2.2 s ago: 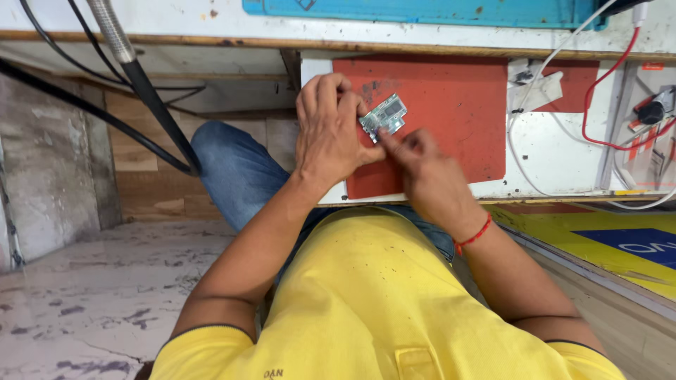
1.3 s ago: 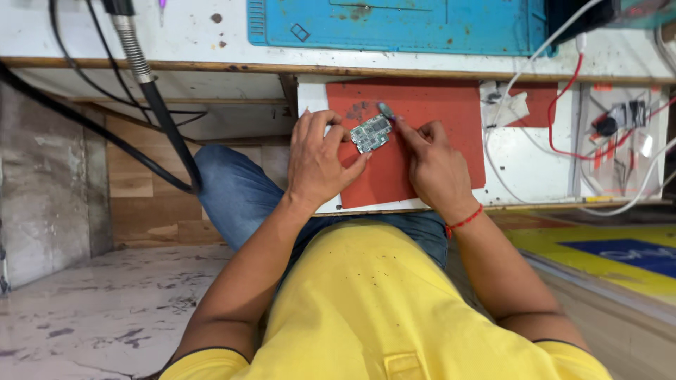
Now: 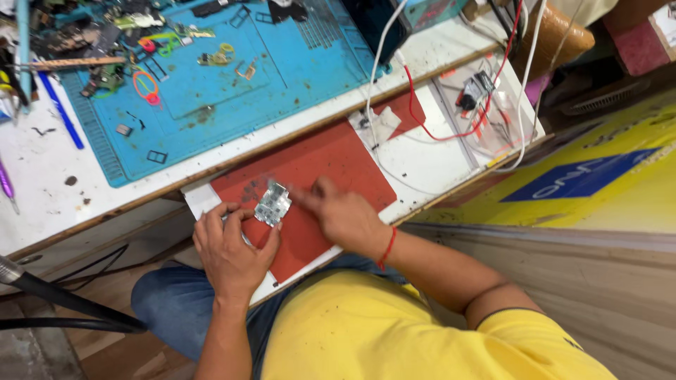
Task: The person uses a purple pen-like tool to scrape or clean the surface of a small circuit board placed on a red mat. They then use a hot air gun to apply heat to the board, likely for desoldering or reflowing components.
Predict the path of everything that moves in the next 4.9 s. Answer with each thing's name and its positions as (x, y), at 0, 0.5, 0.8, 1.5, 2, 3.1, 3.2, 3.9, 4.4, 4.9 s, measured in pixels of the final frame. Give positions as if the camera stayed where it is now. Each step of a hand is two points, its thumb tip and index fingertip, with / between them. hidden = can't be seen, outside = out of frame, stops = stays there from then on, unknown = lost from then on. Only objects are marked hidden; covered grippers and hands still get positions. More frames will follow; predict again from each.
purple and teal toothbrush: (304, 198) (295, 199) (290, 216) (292, 184) (291, 193) (297, 221) (290, 188) (294, 212) (296, 201) (298, 205)
right hand: (319, 214)/(290, 189) (314, 215)/(283, 191) (314, 223)/(278, 205) (316, 198)/(287, 182) (312, 207)/(282, 193) (310, 225)/(273, 214) (309, 203)/(285, 189) (317, 220)/(277, 206) (316, 210)/(283, 198) (324, 219)/(287, 202)

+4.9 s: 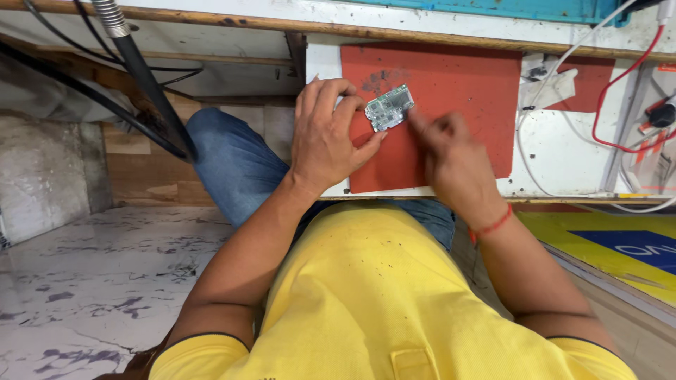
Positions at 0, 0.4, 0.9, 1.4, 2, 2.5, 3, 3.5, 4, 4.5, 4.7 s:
purple and teal toothbrush: (420, 127) (410, 135) (417, 113) (416, 122) (416, 126) (418, 121) (420, 121) (425, 119) (485, 112) (466, 116) (460, 62)
black hot air gun with hose: (108, 13) (108, 13) (108, 13) (108, 13) (108, 13) (108, 13) (108, 13) (108, 13) (108, 13) outside (418, 129)
left hand: (378, 135)/(360, 108) (377, 137)/(359, 109) (377, 138)/(360, 110) (376, 134)/(358, 106) (379, 134)/(363, 107) (379, 134)/(363, 106) (381, 135)/(365, 107) (381, 135)/(365, 106) (314, 85)/(269, 49) outside (338, 144)/(332, 101)
right hand: (436, 155)/(412, 118) (423, 157)/(397, 120) (433, 148)/(408, 111) (430, 140)/(404, 107) (433, 145)/(404, 112) (436, 138)/(408, 107) (435, 141)/(409, 112) (436, 138)/(415, 110) (496, 122)/(508, 93) (461, 141)/(471, 109) (540, 101)/(519, 69)

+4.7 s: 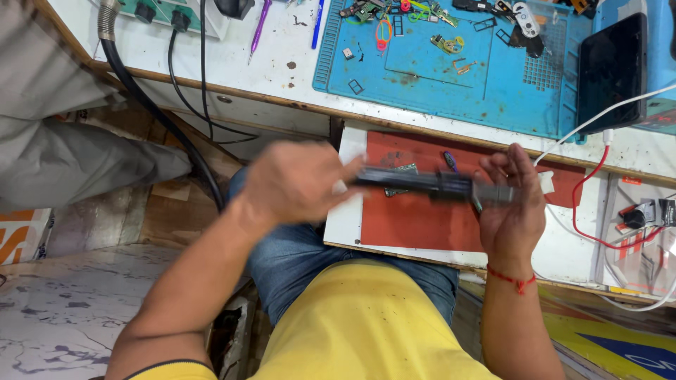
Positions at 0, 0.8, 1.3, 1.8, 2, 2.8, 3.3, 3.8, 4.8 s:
small green circuit board: (400, 178) (400, 178) (400, 178) (396, 177) (399, 175) (407, 162) (389, 165) (385, 162) (388, 171)
black hot air gun with hose: (420, 184) (402, 195) (340, 195) (337, 201) (334, 201) (342, 192) (336, 198) (336, 203) (331, 197)
left hand: (357, 191)/(358, 157) (366, 236)/(353, 226) (363, 192)/(359, 174) (354, 188)/(354, 174) (355, 191)/(353, 174) (364, 188)/(359, 170) (357, 192)/(349, 172) stops
right hand: (524, 181)/(508, 154) (403, 219)/(426, 204) (411, 188)/(421, 154) (417, 180)/(411, 156) (420, 179)/(417, 154) (421, 168)/(415, 140) (409, 166)/(402, 141) (413, 163)/(404, 141) (412, 172)/(405, 146)

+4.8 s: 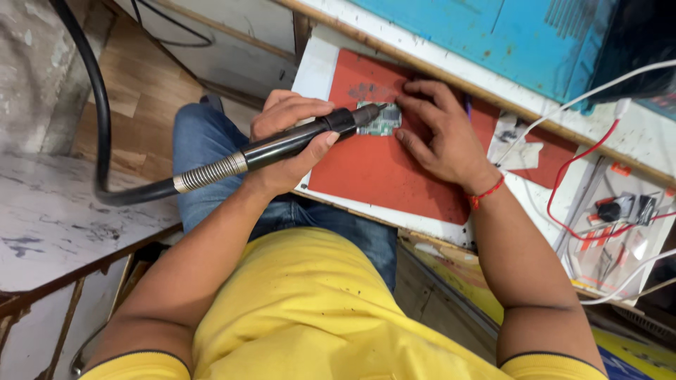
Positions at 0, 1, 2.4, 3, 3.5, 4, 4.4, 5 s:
small green circuit board: (379, 117) (375, 113) (370, 106) (375, 110) stops
black hot air gun with hose: (301, 138) (298, 146) (283, 126) (290, 133) (288, 136) (287, 134) (293, 146) (300, 146)
left hand: (337, 144)/(333, 116) (334, 152)/(329, 122) (322, 129)/(314, 103) (325, 132)/(317, 107) (322, 134)/(316, 109) (320, 129)/(310, 98) (328, 146)/(322, 115) (332, 153)/(331, 123)
right hand: (402, 134)/(401, 101) (398, 123)/(397, 95) (395, 118)/(392, 91) (400, 118)/(394, 92) (399, 118)/(395, 92) (396, 122)/(393, 92) stops

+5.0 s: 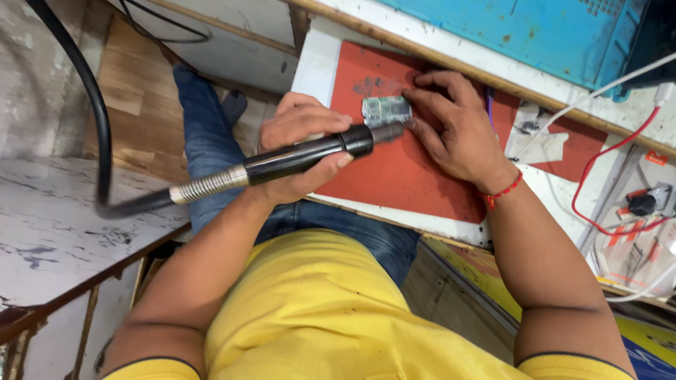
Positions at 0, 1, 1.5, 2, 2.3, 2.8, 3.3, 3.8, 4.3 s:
black hot air gun with hose: (312, 154) (301, 154) (307, 152) (300, 153) (304, 159) (291, 159) (300, 153) (297, 158) (303, 153)
left hand: (346, 161)/(344, 128) (337, 150)/(328, 117) (345, 150)/(334, 117) (343, 153)/(334, 122) (341, 162)/(334, 129) (328, 152)/(323, 125) (339, 147)/(329, 119) stops

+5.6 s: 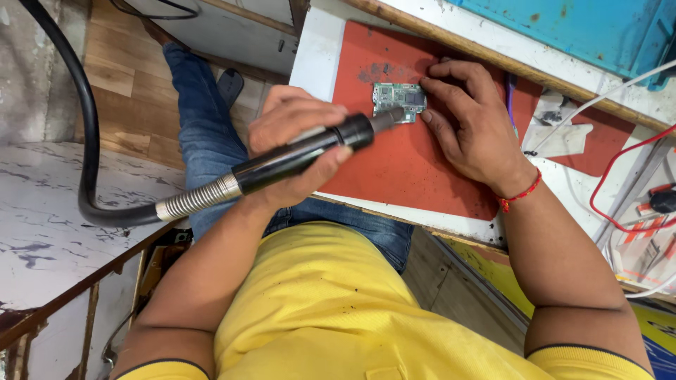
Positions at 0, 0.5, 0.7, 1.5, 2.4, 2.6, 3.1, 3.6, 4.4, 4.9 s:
small green circuit board: (399, 102) (399, 109) (396, 115) (392, 114) (391, 109) (390, 106) (392, 106) (391, 109) stops
black hot air gun with hose: (306, 153) (300, 149) (306, 146) (307, 158) (311, 166) (304, 162) (303, 156) (298, 161) stops
left hand: (344, 149)/(338, 118) (341, 139)/(331, 107) (347, 149)/(340, 115) (346, 159)/(343, 124) (351, 172)/(346, 140) (345, 165)/(339, 134) (345, 155)/(340, 124) (343, 159)/(337, 129) (342, 165)/(336, 136) (338, 157)/(334, 128)

